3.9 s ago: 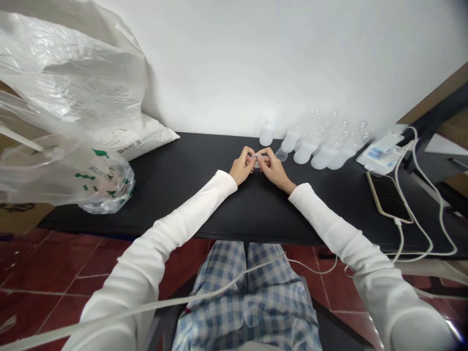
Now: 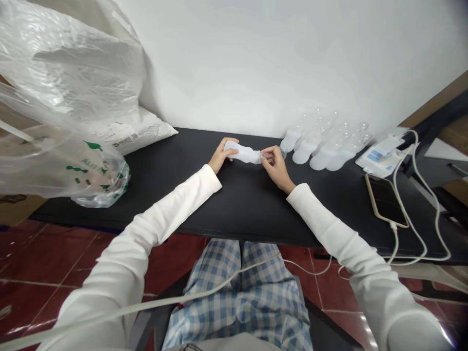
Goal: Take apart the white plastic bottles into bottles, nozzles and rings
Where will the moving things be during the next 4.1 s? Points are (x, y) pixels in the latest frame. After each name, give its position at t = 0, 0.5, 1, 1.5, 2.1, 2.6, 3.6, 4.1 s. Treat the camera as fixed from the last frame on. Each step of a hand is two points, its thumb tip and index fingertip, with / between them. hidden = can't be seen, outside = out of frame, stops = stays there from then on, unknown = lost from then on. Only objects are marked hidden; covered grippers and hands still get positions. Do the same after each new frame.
left hand: (237, 150)/(236, 143) (233, 141)/(234, 144) (235, 143)/(233, 147) (236, 144)/(234, 147) (238, 144)/(233, 149) (237, 145)/(235, 149) (231, 137)/(230, 144) (231, 139)/(230, 145)
right hand: (259, 157)/(262, 154) (254, 164)/(257, 154) (250, 164)/(259, 163) (255, 157)/(260, 167) (251, 165)/(260, 160) (258, 155)/(258, 169) (252, 161)/(255, 159) (253, 160)/(256, 159)

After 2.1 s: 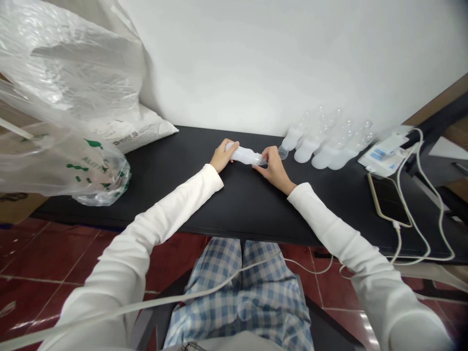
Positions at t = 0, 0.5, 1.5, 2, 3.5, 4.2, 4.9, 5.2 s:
left hand: (239, 142)/(235, 147) (239, 143)/(237, 148) (232, 135)/(232, 143) (232, 137)/(231, 144) (238, 139)/(233, 145) (240, 139)/(234, 141) (239, 144)/(236, 147) (237, 143)/(236, 147)
right hand: (252, 164)/(261, 159) (260, 154)/(260, 167) (253, 160)/(256, 158) (254, 158)/(258, 157) (261, 153)/(260, 161) (252, 160)/(256, 154) (247, 169)/(258, 168) (250, 163)/(260, 167)

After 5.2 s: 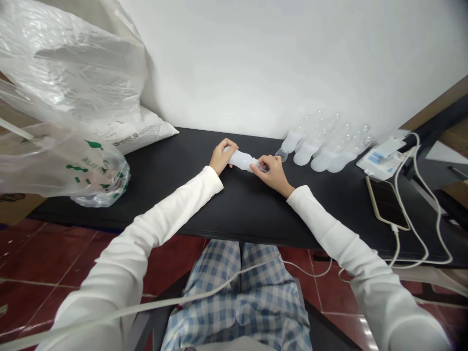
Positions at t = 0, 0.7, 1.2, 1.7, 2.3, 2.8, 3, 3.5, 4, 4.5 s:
clear nozzle with white ring: (257, 166) (254, 159) (253, 160) (251, 156) (252, 157) (258, 157) stops
clear plastic cap: (282, 155) (282, 155) (278, 156) (272, 152) (263, 155) stops
left hand: (237, 146)/(236, 150) (229, 143)/(229, 145) (230, 143)/(230, 145) (226, 142)/(225, 143) (227, 142)/(227, 144) (233, 141)/(232, 144) (235, 146)/(233, 144) (237, 143)/(232, 148) (236, 142)/(232, 148) (240, 144)/(234, 149)
right hand: (249, 165)/(259, 169) (270, 154)/(271, 148) (274, 154)/(276, 148) (280, 148)/(276, 147) (267, 151)/(269, 151) (264, 154)/(266, 152) (266, 152)/(267, 151) (265, 154)/(268, 150) (262, 156)/(265, 151) (265, 153)/(266, 153)

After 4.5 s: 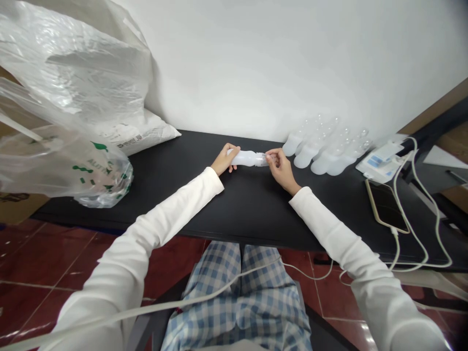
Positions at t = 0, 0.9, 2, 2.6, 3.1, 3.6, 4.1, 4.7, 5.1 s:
left hand: (241, 147)/(236, 152) (248, 162)/(243, 151) (244, 151)/(240, 155) (251, 170)/(247, 156) (242, 148)/(240, 154) (246, 158)/(242, 154) (247, 166)/(243, 153) (244, 153)/(241, 154) (247, 155)/(242, 156)
right hand: (266, 155)/(267, 155) (277, 150)/(272, 161) (268, 158)/(267, 162) (274, 151)/(270, 165) (263, 160)/(264, 160) (269, 158)/(267, 161) stops

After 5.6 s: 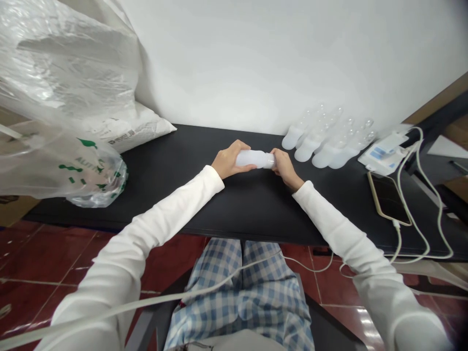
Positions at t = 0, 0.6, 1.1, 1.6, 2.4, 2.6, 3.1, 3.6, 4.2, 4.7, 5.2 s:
left hand: (254, 167)/(247, 149) (247, 142)/(242, 152) (247, 144)/(240, 153) (249, 155)/(244, 148) (240, 142)/(239, 148) (238, 143)/(238, 151) (240, 146)/(239, 155) (244, 154)/(243, 158) (236, 142)/(237, 153) (236, 139)/(238, 148) (235, 139)/(237, 146)
right hand: (271, 149)/(272, 159) (264, 159)/(263, 156) (269, 155)/(266, 156) (271, 149)/(273, 158) (264, 154)/(267, 148) (261, 158)/(266, 153) (265, 153)/(272, 161) (268, 149)/(268, 163) (272, 146)/(266, 157) (267, 146)/(263, 155) (269, 142)/(270, 153)

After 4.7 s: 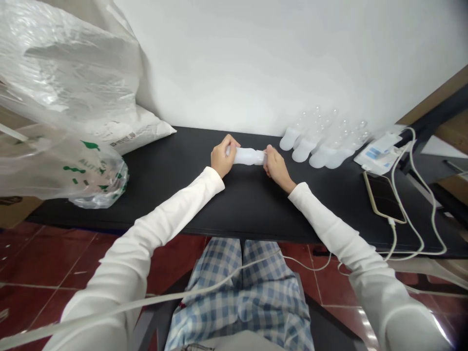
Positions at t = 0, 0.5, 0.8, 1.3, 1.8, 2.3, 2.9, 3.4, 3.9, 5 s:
white plastic bottle: (245, 156) (244, 155) (260, 149) (289, 141) (290, 142) (290, 152) (290, 152) (290, 152) (290, 152) (246, 150)
clear plastic cap: (263, 157) (264, 155) (273, 131) (301, 124) (304, 126) (304, 132) (304, 132) (304, 132) hidden (265, 155)
left hand: (235, 140)/(236, 150) (234, 141)/(235, 148) (256, 161)/(251, 148) (253, 170)/(256, 164) (253, 170)/(256, 164) (243, 161)/(243, 155) (241, 160)/(240, 154) (241, 160)/(240, 154) (241, 160)/(240, 154) (243, 145)/(235, 141)
right hand: (265, 147)/(261, 156) (267, 143)/(267, 153) (255, 152)/(261, 141) (275, 148)/(303, 130) (283, 142)/(313, 124) (254, 164)/(251, 164) (254, 165)/(251, 164) (255, 165)/(251, 164) (291, 139)/(300, 119) (268, 147)/(268, 155)

